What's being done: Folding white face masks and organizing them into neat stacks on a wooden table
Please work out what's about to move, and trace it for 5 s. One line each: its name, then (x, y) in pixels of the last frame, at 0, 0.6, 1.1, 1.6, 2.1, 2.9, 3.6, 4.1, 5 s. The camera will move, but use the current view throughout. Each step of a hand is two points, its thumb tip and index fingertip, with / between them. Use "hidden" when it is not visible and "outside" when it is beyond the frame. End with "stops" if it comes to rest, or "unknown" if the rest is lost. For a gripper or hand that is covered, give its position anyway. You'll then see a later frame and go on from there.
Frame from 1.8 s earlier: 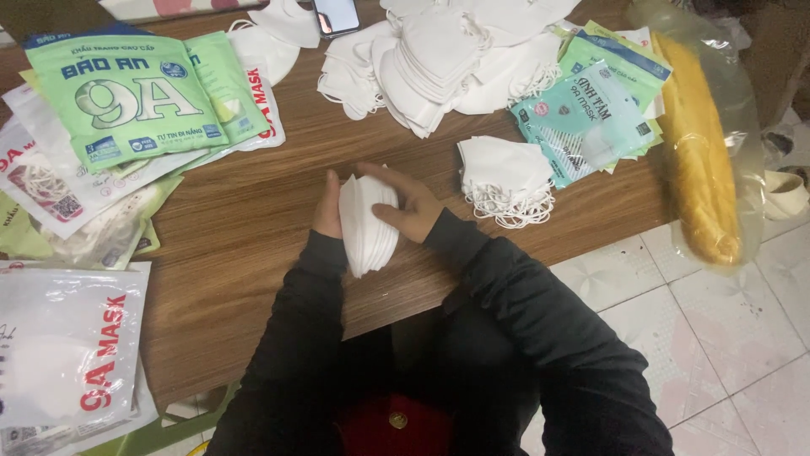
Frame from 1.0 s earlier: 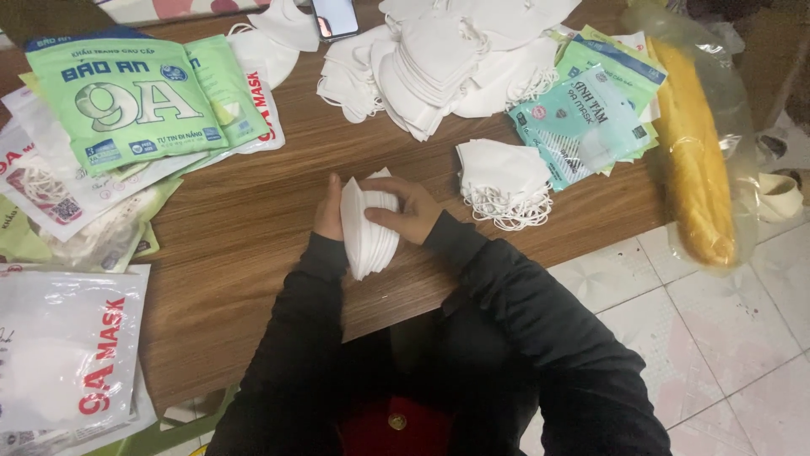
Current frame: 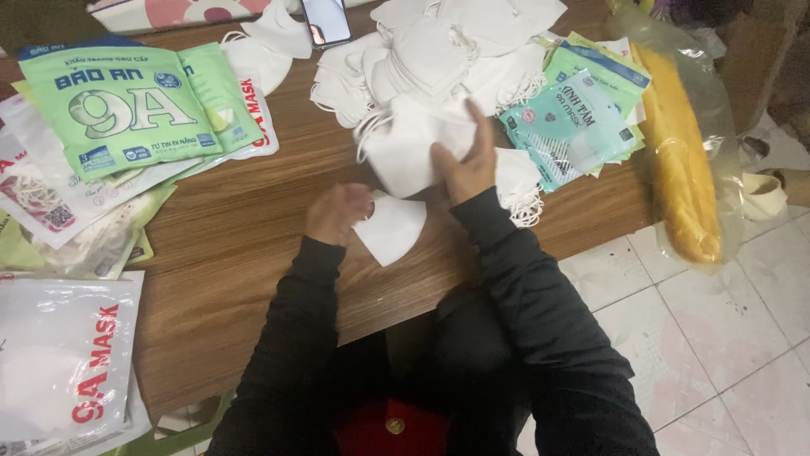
stack of white face masks: (408, 143) (312, 171) (333, 179) (339, 185) (329, 184) (241, 229) (366, 258) (438, 158) (381, 212)
teal mask pouch: (566, 129) (566, 129) (566, 129) (566, 129) (567, 130) (424, 107) (303, 214) (326, 215) (211, 229)
white folded face mask: (392, 228) (384, 230) (446, 196) (452, 195) (395, 174) stops
left hand: (340, 187)/(358, 187) (304, 175)/(306, 163) (327, 175)/(324, 163) (346, 186)/(327, 172) (345, 187)/(317, 171) (254, 232)/(228, 233) (365, 280)/(356, 250) (278, 206)/(258, 196) (183, 252)/(100, 249)
right hand: (439, 144)/(471, 96) (390, 223)/(390, 179) (448, 187)/(457, 160) (482, 184)/(513, 162) (557, 160)/(605, 166) (417, 181)/(417, 186) (385, 248)/(367, 208) (433, 163)/(448, 146) (382, 220)/(387, 204)

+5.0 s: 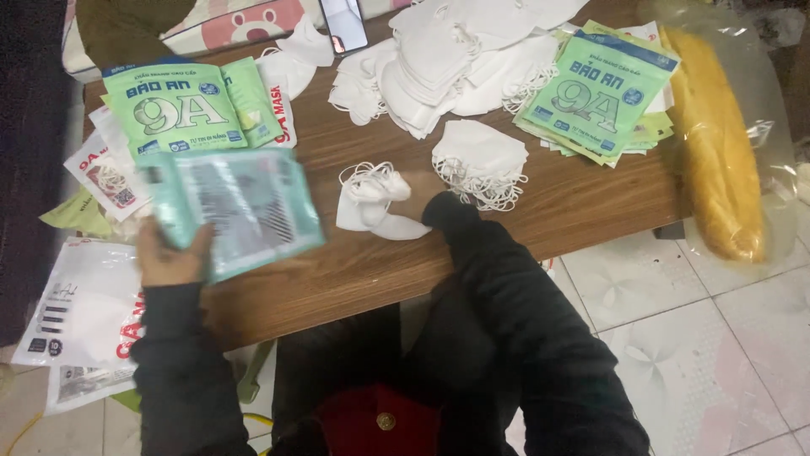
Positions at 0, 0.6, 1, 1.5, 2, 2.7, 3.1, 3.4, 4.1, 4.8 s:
stack of white face masks: (383, 200) (421, 156) (368, 176) (344, 229) (348, 246) hidden hidden hidden hidden hidden
teal mask pouch: (234, 210) (277, 238) (281, 250) (273, 252) (258, 256) (310, 278) (184, 254) (17, 238) (127, 203) (127, 203)
white folded face mask: (352, 212) (352, 212) (352, 212) (352, 212) (352, 212) (352, 212) (352, 212) (352, 212) (352, 212) (347, 157)
left hand: (208, 226)/(149, 221) (331, 240)/(324, 237) (331, 236)/(323, 229) (305, 230)/(311, 235) (324, 246)/(323, 248) (262, 275)/(249, 249) (169, 284)/(159, 300) (39, 272)/(12, 264) (297, 211)/(286, 207) (342, 188)/(337, 173)
right hand: (383, 207)/(391, 193) (425, 159)/(435, 149) (358, 176)/(382, 176) (337, 236)/(351, 213) (327, 251)/(333, 234) (310, 261)/(306, 245) (332, 225)/(328, 201) (371, 203)/(367, 190) (434, 157)/(435, 142) (390, 202)/(392, 191)

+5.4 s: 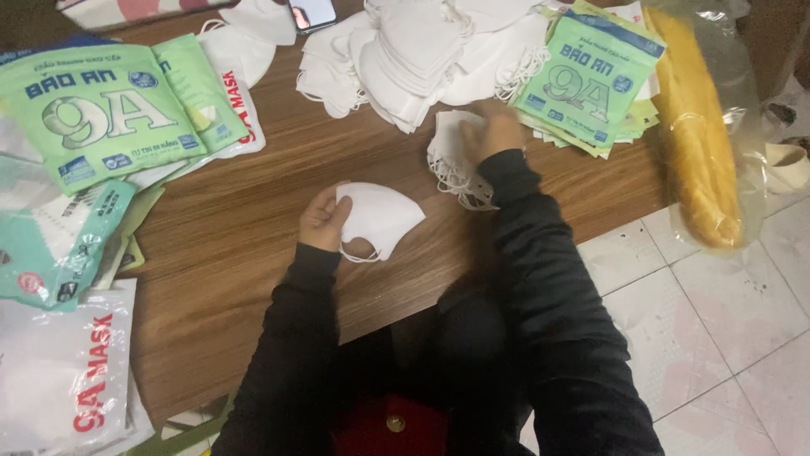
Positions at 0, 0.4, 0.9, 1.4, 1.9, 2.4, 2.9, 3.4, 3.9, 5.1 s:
thick stack of white masks with ear loops: (461, 157) (445, 171) (443, 171) (477, 167) (481, 167) (476, 132) (445, 177) stops
right hand: (466, 121)/(472, 105) (445, 166)/(456, 133) (444, 168)/(453, 125) (426, 185)/(419, 140) (431, 189)/(413, 136) (475, 114)/(530, 73) (459, 132)/(465, 103) (439, 158)/(450, 126) (443, 142)/(445, 128) (378, 176)/(377, 172)

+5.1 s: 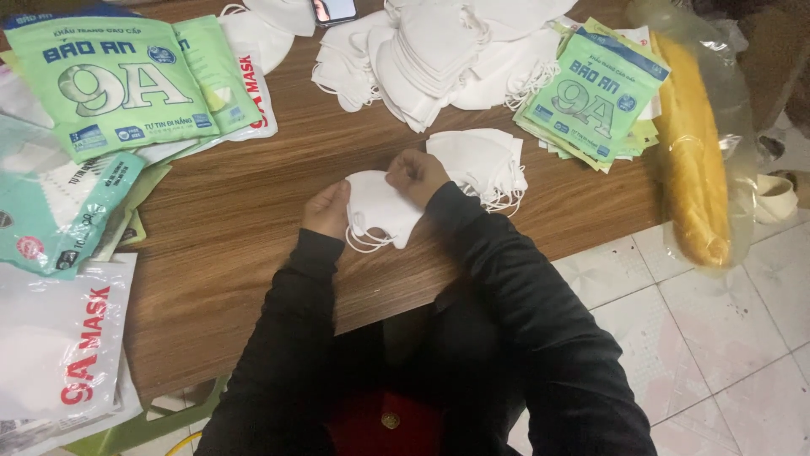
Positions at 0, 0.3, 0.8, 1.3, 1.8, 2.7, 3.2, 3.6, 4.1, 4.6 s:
right hand: (388, 173)/(387, 169) (387, 174)/(386, 170) (456, 159)/(468, 135) (454, 165)/(461, 140) (466, 157)/(464, 144) (387, 181)/(393, 174) (383, 181)/(386, 172) (467, 150)/(467, 127) (465, 161)/(471, 143) (428, 151)/(435, 140)

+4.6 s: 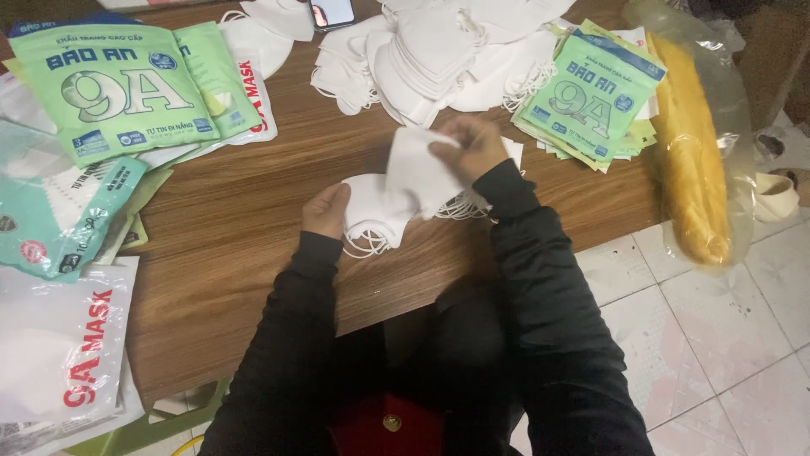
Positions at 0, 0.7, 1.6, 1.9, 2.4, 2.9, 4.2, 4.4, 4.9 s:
white folded face mask: (421, 168) (384, 210) (384, 208) (384, 207) (383, 208) hidden hidden hidden hidden
right hand: (425, 152)/(432, 142) (383, 190)/(386, 182) (463, 165)/(465, 141) (464, 162)/(466, 143) (473, 145)/(471, 142) (393, 179)/(397, 170) (441, 149)/(445, 139) (461, 166)/(469, 143) (457, 169)/(469, 143)

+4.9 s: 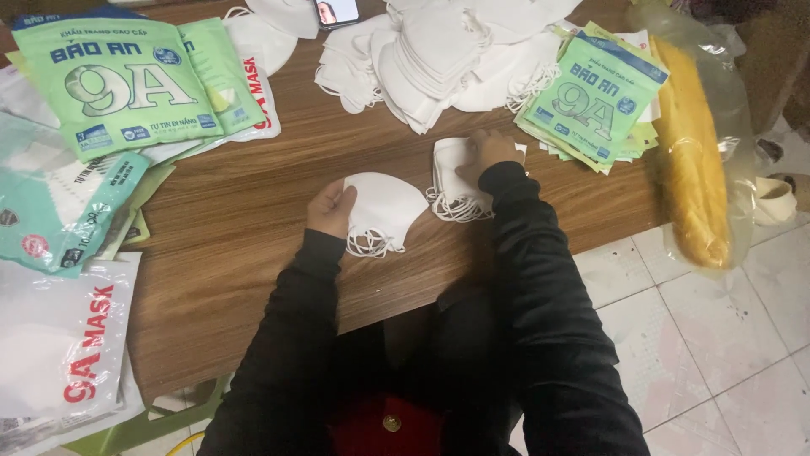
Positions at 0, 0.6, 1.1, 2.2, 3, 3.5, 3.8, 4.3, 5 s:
white folded face mask: hidden (438, 169) (394, 198) (365, 204) hidden hidden hidden hidden hidden
white folded face mask: hidden hidden hidden (401, 185) (388, 200) (391, 202) (400, 210) (392, 204) (374, 214)
left hand: (353, 188)/(353, 180) (351, 185)/(351, 178) (351, 182)/(353, 174) (350, 184)/(355, 178) (356, 186)/(353, 173) (360, 194)/(354, 166) (372, 204)/(375, 190) (363, 201)/(368, 183) (359, 185)/(365, 180)
right hand: (460, 169)/(471, 143) (444, 156)/(450, 144) (389, 173)/(394, 159) (399, 158)/(398, 152) (455, 148)/(456, 132) (469, 169)/(482, 142) (475, 165)/(484, 138) (492, 147)/(489, 149) (418, 161)/(417, 160)

